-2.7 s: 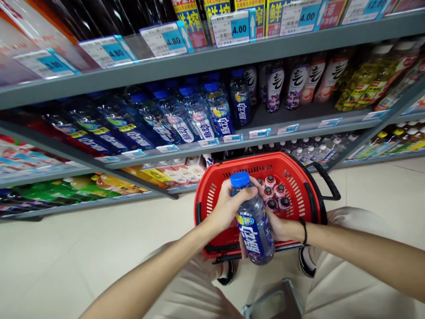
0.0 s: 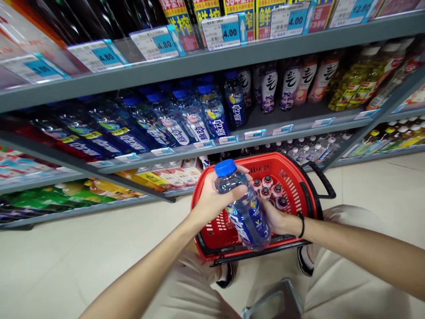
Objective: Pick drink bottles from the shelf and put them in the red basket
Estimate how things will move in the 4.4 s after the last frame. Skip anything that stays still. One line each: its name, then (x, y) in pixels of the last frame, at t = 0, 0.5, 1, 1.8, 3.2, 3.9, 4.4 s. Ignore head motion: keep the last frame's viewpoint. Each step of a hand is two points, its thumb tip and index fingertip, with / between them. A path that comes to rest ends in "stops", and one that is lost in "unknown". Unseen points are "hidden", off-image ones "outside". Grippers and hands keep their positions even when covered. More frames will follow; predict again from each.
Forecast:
blue-capped sports drink bottle: (244, 206) (249, 212) (248, 214) (248, 217) (233, 195) (242, 194) (241, 197)
left hand: (249, 189)/(247, 172) (262, 209)/(258, 195) (261, 222)/(266, 207) (260, 227)/(264, 211) (215, 160)/(221, 164) (225, 163)/(230, 168) (234, 166)/(233, 171)
right hand: (247, 191)/(234, 205) (249, 196)/(238, 207) (250, 201)/(240, 202) unknown

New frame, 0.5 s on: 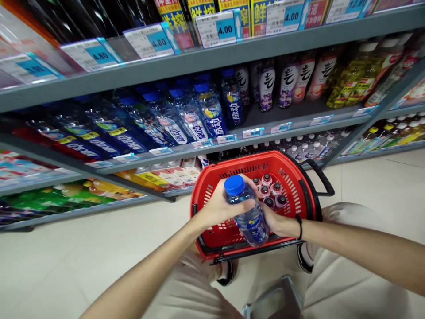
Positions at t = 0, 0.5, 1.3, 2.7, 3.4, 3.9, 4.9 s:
blue-capped sports drink bottle: (247, 211) (247, 212) (246, 216) (231, 194) (240, 193) (240, 195) (248, 203)
left hand: (259, 207)/(256, 193) (258, 220)/(264, 205) (257, 225)/(262, 209) (213, 159)/(219, 163) (223, 162)/(228, 167) (232, 164)/(231, 170) (251, 197)/(246, 178)

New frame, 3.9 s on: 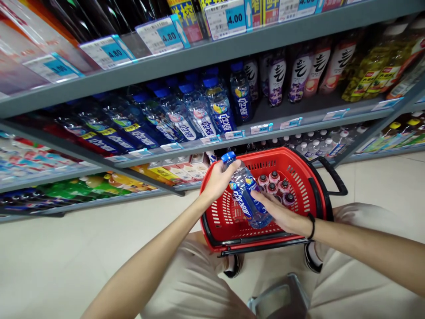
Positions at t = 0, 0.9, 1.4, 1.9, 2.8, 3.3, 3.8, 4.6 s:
blue-capped sports drink bottle: (247, 191) (256, 199) (259, 211) (258, 208) (262, 216) (260, 208) (259, 202) (256, 193)
left hand: (240, 160)/(239, 166) (258, 193)/(253, 174) (264, 198)/(256, 179) (265, 195)/(251, 182) (277, 209)/(265, 183) (265, 199)/(249, 188) (257, 206)/(253, 180) (264, 182)/(253, 175)
right hand: (251, 191)/(243, 189) (262, 184)/(249, 190) (257, 193)/(245, 218) (255, 190)/(244, 205) unknown

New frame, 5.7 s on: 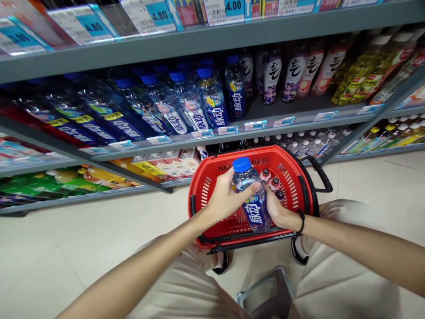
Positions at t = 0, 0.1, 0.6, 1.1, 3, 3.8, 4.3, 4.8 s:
blue-capped sports drink bottle: (252, 195) (251, 195) (252, 196) (247, 195) (248, 205) (248, 205) (248, 205) hidden
blue-capped sports drink bottle: (212, 100) (212, 100) (212, 100) (212, 100) (212, 100) (218, 100) (215, 100) (225, 179)
left hand: (258, 184)/(252, 176) (258, 184)/(252, 176) (259, 183)/(252, 175) (245, 190)/(241, 181) (248, 189)/(242, 188) (228, 100)/(203, 70) (239, 99)/(216, 94) (225, 153)/(221, 163)
right hand: (258, 179)/(243, 188) (259, 180)/(244, 187) (259, 181)/(246, 185) (253, 183)/(244, 190) (259, 201)/(258, 200) (256, 205)/(255, 203) (259, 206)/(259, 208) unknown

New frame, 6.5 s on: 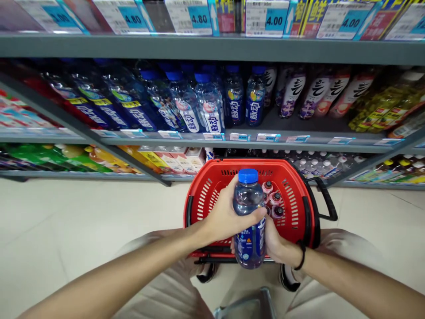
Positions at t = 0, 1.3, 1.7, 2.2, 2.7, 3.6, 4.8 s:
left hand: (263, 212)/(256, 187) (264, 219)/(257, 191) (265, 217)/(258, 189) (264, 216)/(257, 188) (265, 217)/(256, 189) (266, 225)/(256, 197) (268, 219)/(252, 196)
right hand: (259, 202)/(234, 214) (257, 204)/(237, 208) (257, 205)/(238, 206) (259, 204)/(238, 206) (258, 203)/(237, 205) (260, 203)/(235, 204) (261, 209)/(233, 213)

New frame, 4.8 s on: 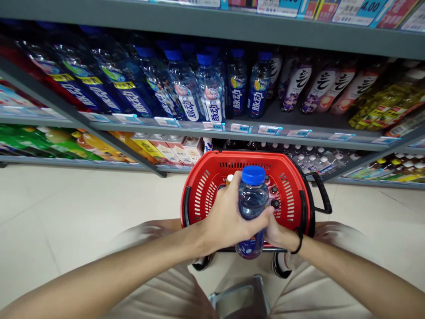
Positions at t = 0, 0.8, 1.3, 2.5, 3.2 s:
blue-capped sports drink bottle: (252, 213) (252, 212) (250, 203) (224, 209) (223, 209)
left hand: (270, 209)/(254, 186) (270, 210)/(257, 186) (260, 194)/(256, 183) (225, 209)/(226, 200) (225, 207)/(228, 198)
right hand: (263, 199)/(233, 203) (262, 198)/(231, 203) (255, 188)/(236, 199) (264, 213)/(266, 214) (267, 215)/(267, 215)

